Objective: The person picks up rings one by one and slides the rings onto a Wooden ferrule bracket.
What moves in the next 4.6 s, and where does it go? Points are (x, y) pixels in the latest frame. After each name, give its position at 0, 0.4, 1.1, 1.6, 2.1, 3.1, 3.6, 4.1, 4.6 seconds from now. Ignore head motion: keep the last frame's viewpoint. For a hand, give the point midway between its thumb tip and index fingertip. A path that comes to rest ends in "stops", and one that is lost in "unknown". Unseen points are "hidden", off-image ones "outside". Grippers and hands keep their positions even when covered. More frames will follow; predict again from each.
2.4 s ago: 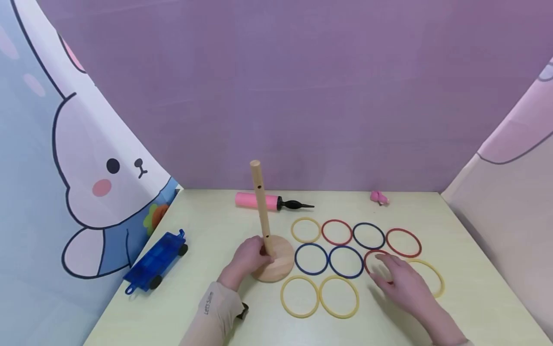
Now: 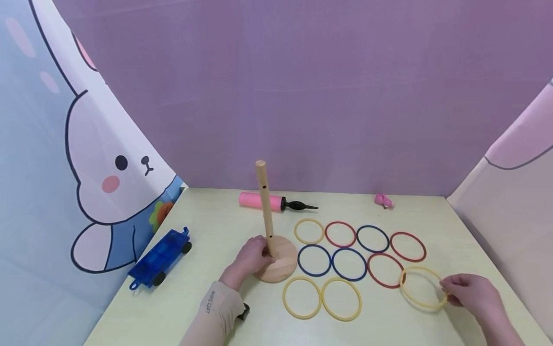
yellow plastic ring: (423, 287) (402, 279) (364, 267) (342, 261) (326, 249) (294, 213) (278, 192) (271, 176) (274, 177)
right hand: (443, 285) (419, 275) (381, 258) (358, 250) (342, 239) (313, 203) (298, 182) (291, 168) (293, 172)

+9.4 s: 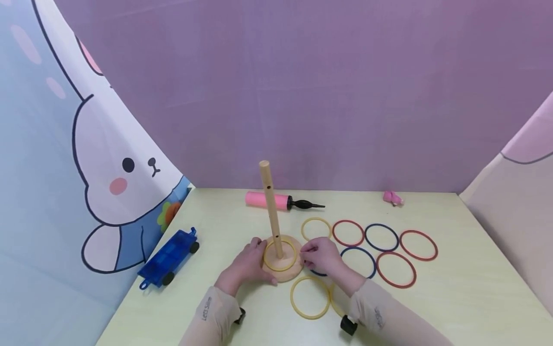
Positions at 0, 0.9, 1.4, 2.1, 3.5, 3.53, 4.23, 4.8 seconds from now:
yellow plastic ring: (310, 298) (310, 298) (309, 298) (307, 289) (297, 246) (297, 245) (292, 218) (283, 199)
right hand: (299, 256) (318, 283) (318, 286) (318, 277) (312, 234) (312, 233) (309, 206) (301, 187)

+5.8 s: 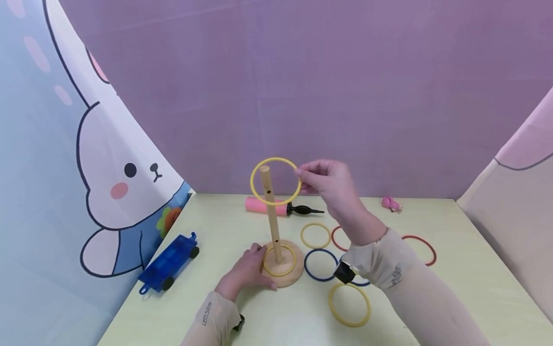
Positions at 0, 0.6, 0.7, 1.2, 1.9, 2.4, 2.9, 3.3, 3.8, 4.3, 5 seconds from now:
yellow plastic ring: (276, 182) (280, 199) (281, 202) (283, 217) (284, 238) (285, 249) (283, 258) stops
right hand: (295, 172) (297, 190) (298, 193) (299, 208) (297, 229) (298, 243) (295, 253) (305, 253) (326, 263) (349, 279) (369, 296)

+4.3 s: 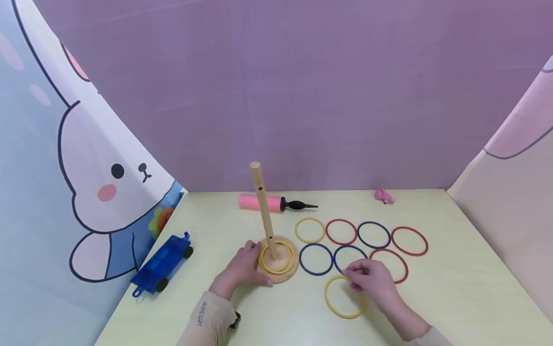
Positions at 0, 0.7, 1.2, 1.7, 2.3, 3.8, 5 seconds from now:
yellow plastic ring: (345, 296) (345, 296) (345, 298) (345, 301) (325, 286) (281, 237) (264, 183)
right hand: (343, 273) (363, 290) (360, 293) (357, 293) (338, 278) (299, 226) (285, 174)

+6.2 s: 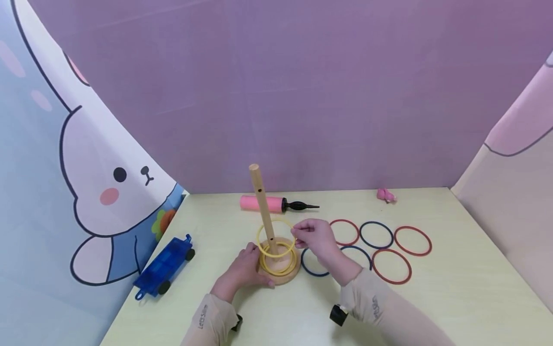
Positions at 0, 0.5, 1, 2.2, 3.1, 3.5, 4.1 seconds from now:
yellow plastic ring: (276, 237) (279, 257) (282, 261) stops
red plastic ring: (391, 266) (391, 266) (391, 266) (391, 266) (391, 273) (379, 272) (341, 265)
right hand: (290, 232) (292, 251) (312, 252) (401, 261) (407, 273) (393, 270) (355, 257)

